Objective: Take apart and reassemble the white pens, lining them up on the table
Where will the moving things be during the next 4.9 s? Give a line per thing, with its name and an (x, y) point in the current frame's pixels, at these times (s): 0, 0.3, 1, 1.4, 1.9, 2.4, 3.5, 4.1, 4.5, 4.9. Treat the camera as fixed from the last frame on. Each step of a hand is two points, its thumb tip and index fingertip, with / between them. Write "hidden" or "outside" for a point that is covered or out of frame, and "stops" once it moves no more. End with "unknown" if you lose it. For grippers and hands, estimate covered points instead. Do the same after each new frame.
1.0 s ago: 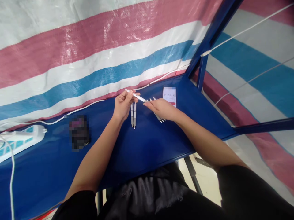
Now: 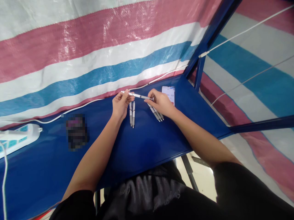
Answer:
white pen with grey grip: (137, 96) (138, 95) (141, 91) (140, 91) (140, 94) (138, 97) (139, 102) (149, 104) stops
left hand: (129, 88)/(130, 93) (130, 89)/(130, 94) (132, 92)/(132, 94) (132, 93)/(132, 94) (135, 96)/(132, 94) (133, 95)/(130, 94) (138, 91)/(134, 96) (136, 95)/(135, 100) (137, 100)/(136, 102) (136, 100)/(136, 102)
right hand: (144, 98)/(150, 100) (146, 93)/(152, 92) (158, 80)/(165, 73) (156, 82)/(162, 77) (149, 89)/(151, 88) (145, 93)/(150, 105) (141, 100)/(141, 103) (146, 106)/(141, 96) (146, 104)/(142, 92) (147, 102)/(142, 93)

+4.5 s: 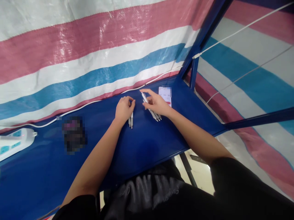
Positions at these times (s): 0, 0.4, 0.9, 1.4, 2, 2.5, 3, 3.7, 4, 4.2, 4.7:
left hand: (134, 101)/(133, 103) (134, 101)/(134, 103) (134, 101)/(133, 103) (134, 101)/(134, 103) (133, 100)/(133, 103) (134, 102)/(132, 103) (132, 102)/(130, 104) (127, 96)/(126, 100) (130, 97)/(128, 99) (133, 98)/(130, 100) (136, 101)/(134, 102)
right hand: (143, 104)/(139, 92) (144, 103)/(139, 94) (144, 104)/(138, 96) (143, 105)/(138, 98) (140, 105)/(138, 100) (139, 104)/(139, 96) (138, 103)/(137, 97) (138, 103)/(138, 97) (138, 103)/(139, 91) (138, 102)/(141, 96) (138, 101)/(142, 94)

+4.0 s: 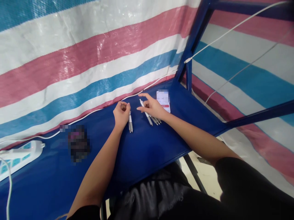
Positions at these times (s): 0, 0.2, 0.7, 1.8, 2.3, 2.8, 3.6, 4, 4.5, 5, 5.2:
white pen with grey grip: (131, 120) (132, 121) (133, 122) (132, 122) (133, 123) (132, 123) (136, 105) (136, 105) (133, 103) (133, 103) (135, 100)
left hand: (129, 103)/(127, 106) (132, 104)/(130, 106) (135, 107)/(133, 108) (135, 106)/(133, 106) (135, 107)/(133, 107) (135, 106)/(134, 107) (130, 97)/(133, 99) (132, 97)/(132, 101) (122, 95)/(124, 101) (124, 96)/(125, 101) (128, 99)/(127, 101)
right hand: (137, 108)/(137, 98) (137, 108)/(139, 102) (137, 107)/(140, 100) (137, 103)/(142, 94) (136, 105)/(140, 97) (138, 119)/(133, 105) (137, 106)/(148, 115) (137, 110)/(144, 112) (139, 106)/(144, 108) (141, 98)/(147, 106) (144, 95)/(149, 97)

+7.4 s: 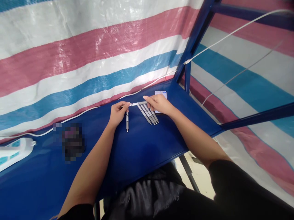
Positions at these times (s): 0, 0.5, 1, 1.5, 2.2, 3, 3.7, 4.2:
white pen with grey grip: (136, 104) (134, 104) (134, 105) (131, 103) (133, 107) (136, 110) (138, 113) (139, 113)
left hand: (131, 102)/(129, 108) (130, 101)/(128, 106) (128, 100)/(126, 104) (131, 99)/(121, 92) (134, 100)/(126, 95) (138, 106)/(132, 97) (138, 106)/(132, 100) (140, 106)/(133, 100)
right hand: (142, 97)/(148, 106) (141, 101)/(146, 107) (139, 103)/(144, 109) (132, 113)/(139, 116) (144, 99)/(148, 104) (139, 112)/(136, 108) (145, 100)/(143, 99) (146, 99)/(144, 99)

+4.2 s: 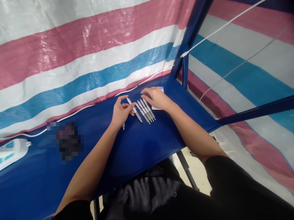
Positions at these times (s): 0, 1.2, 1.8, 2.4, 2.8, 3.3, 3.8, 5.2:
white pen with grey grip: (135, 110) (136, 111) (137, 111) (136, 110) (138, 113) stops
white pen with grey grip: (124, 126) (124, 126) (124, 126) (124, 126) (124, 126) (123, 121) (123, 117) (130, 103)
left hand: (136, 103)/(129, 97) (137, 102)/(131, 98) (137, 102)/(131, 99) (135, 102)/(129, 97) (138, 108)/(132, 100) (140, 110)/(136, 104) (125, 108)/(122, 107) (125, 101)/(125, 108)
right hand: (142, 96)/(140, 95) (154, 75)/(154, 82) (151, 79)/(151, 82) (148, 83)/(149, 82) (146, 84)/(148, 85) (146, 89)/(145, 91) (141, 95)/(145, 100) (134, 99)/(142, 104)

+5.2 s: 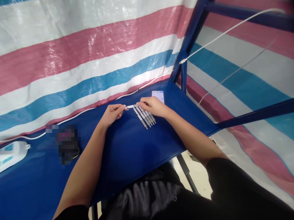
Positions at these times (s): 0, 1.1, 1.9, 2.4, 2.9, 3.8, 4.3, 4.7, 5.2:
white pen with grey grip: (132, 106) (131, 103) (127, 101) (130, 106) (128, 106) (127, 106) (127, 108) (128, 112) (132, 115)
left hand: (127, 105)/(126, 112) (126, 104)/(125, 110) (123, 102)/(124, 108) (126, 106)/(125, 110) (125, 105)/(123, 108) (123, 103)/(122, 107) (126, 99)/(120, 97) (129, 102)/(125, 98) (132, 105)/(125, 103)
right hand: (135, 103)/(143, 108) (139, 100)/(142, 98) (143, 90)/(147, 89) (135, 97)/(145, 107) (133, 107)/(138, 105) (134, 101)/(144, 111) (131, 109)/(141, 116) (135, 102)/(145, 109) (141, 97)/(149, 103)

